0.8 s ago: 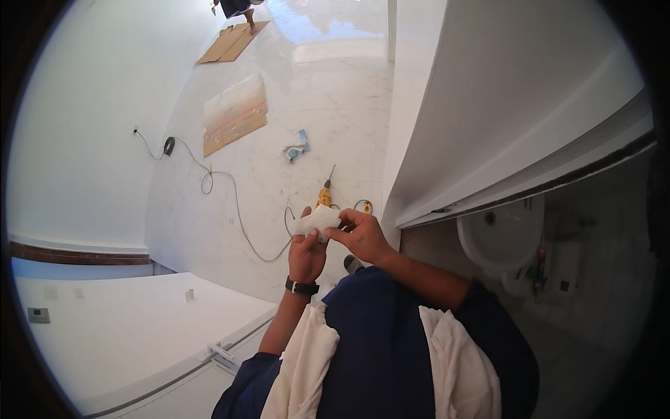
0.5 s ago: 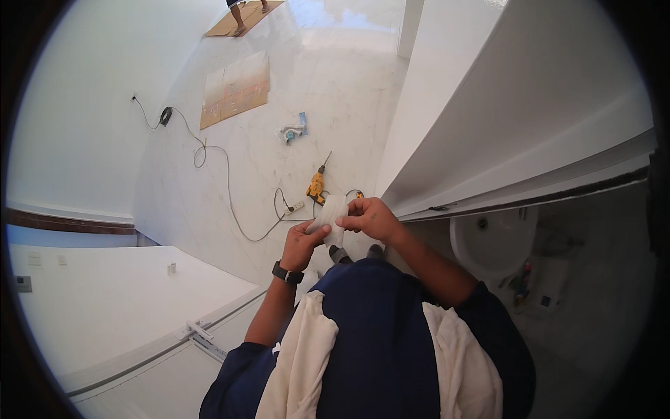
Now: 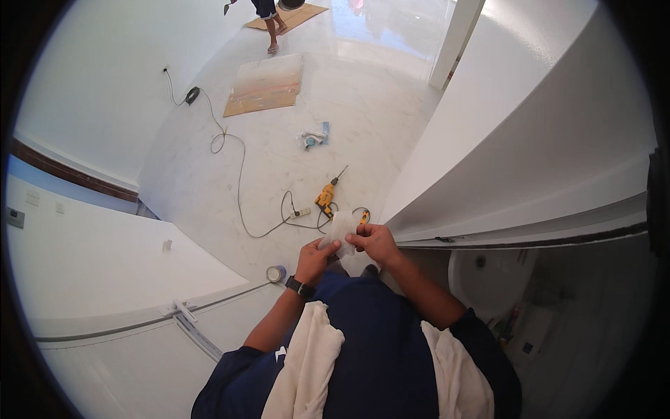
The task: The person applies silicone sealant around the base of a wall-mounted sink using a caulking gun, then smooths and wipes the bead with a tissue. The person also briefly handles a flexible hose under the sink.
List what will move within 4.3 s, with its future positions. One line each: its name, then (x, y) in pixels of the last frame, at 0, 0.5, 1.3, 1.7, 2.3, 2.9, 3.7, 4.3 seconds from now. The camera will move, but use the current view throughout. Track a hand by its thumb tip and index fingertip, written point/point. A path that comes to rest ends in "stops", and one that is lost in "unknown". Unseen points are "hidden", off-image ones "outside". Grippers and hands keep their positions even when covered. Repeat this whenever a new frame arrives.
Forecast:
white tissue: (341, 230) (338, 228) (352, 180) (358, 177) hidden hidden hidden hidden
left hand: (336, 242)/(339, 240) (332, 237)/(333, 238) (265, 211)/(265, 216) (295, 210)/(295, 212) (336, 230)/(333, 229) (352, 259)/(351, 255) (379, 283)/(378, 276) (370, 315)/(369, 303)
right hand: (347, 237)/(348, 236) (345, 224)/(344, 229) (355, 205)/(354, 212) (378, 249)/(367, 255) (398, 321)/(397, 329) (422, 346)/(411, 348) (473, 334)/(468, 337) (479, 315)/(474, 322)

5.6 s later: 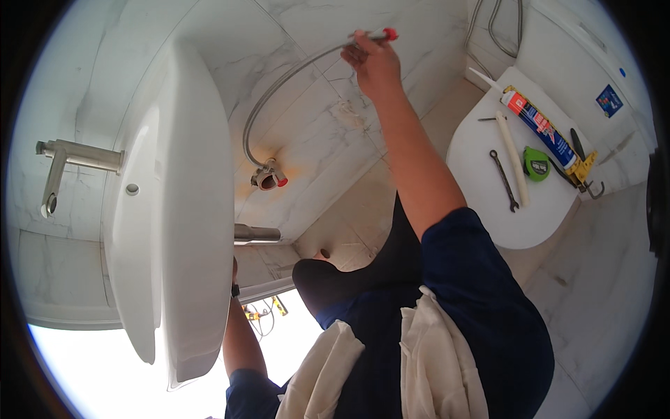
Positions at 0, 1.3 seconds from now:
braided flexible hose with red connector: (288, 75) (307, 114)
left hand: (227, 238)/(222, 229) (255, 177)/(256, 165)
right hand: (362, 33)/(359, 31) (324, 197)/(311, 191)

